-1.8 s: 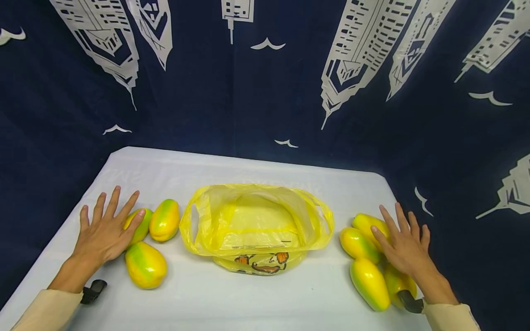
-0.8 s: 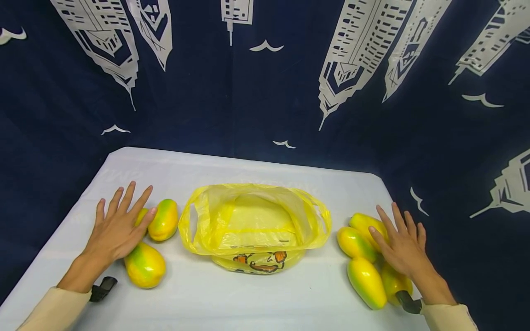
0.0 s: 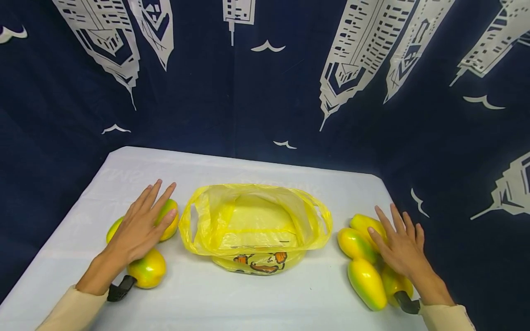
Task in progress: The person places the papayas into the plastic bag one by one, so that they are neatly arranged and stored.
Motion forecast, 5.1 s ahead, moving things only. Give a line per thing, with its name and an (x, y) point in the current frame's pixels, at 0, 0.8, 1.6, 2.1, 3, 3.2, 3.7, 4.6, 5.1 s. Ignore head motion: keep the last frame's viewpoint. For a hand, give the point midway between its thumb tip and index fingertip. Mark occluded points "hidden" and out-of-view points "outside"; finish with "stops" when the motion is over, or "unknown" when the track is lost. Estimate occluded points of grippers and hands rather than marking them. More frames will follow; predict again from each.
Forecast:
left hand: (179, 198) (197, 200) (208, 212) stops

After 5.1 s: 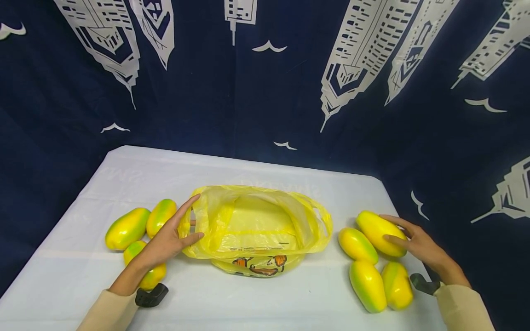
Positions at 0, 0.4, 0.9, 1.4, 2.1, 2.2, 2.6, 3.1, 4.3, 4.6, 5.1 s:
yellow-green papaya: (383, 234) (384, 227) (384, 222) (377, 213) (361, 203) (357, 202) (342, 201) (321, 201) (269, 219) (261, 225) (250, 234)
right hand: (387, 226) (390, 220) (389, 215) (383, 207) (367, 198) (363, 197) (348, 197) (327, 198) (273, 216) (264, 220) (253, 228)

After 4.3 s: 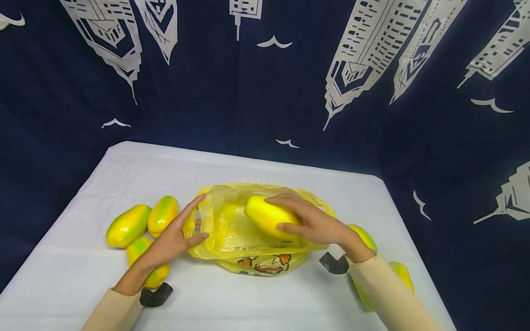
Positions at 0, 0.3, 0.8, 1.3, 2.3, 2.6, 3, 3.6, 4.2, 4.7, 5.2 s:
yellow-green papaya: (273, 218) (264, 224) (253, 233) (244, 240) stops
right hand: (277, 215) (267, 219) (256, 227) (247, 234) (244, 237) (245, 234) (251, 224) (267, 207) (295, 191) (327, 188) (356, 200)

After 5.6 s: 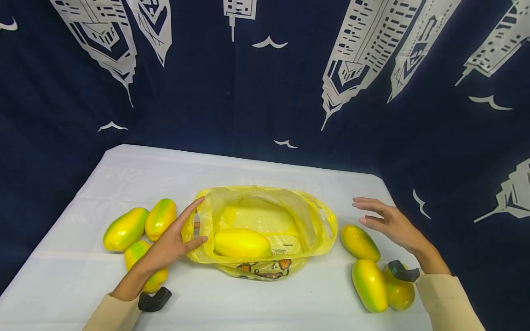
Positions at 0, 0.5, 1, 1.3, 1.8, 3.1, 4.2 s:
yellow-green papaya: (360, 244) (360, 244) (360, 244) (360, 244) (360, 243) (362, 226) (359, 209)
right hand: (362, 212) (360, 226) (360, 234) (360, 234) (359, 234) (367, 213) (366, 196)

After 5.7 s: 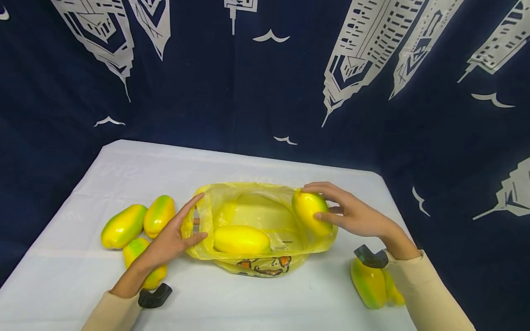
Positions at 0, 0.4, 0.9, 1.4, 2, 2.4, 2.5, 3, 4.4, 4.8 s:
yellow-green papaya: (312, 212) (306, 215) (297, 226) (294, 229) (290, 231) (288, 232) (289, 232) (286, 236) stops
right hand: (314, 204) (307, 208) (296, 221) (291, 224) (285, 224) (283, 224) (283, 225) (281, 230) (287, 223) (295, 220)

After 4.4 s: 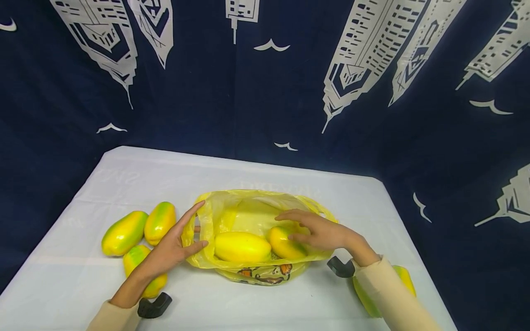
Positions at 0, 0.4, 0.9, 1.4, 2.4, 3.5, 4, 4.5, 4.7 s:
right hand: (287, 229) (295, 226) (325, 217) (354, 220) (395, 244) (400, 271) stops

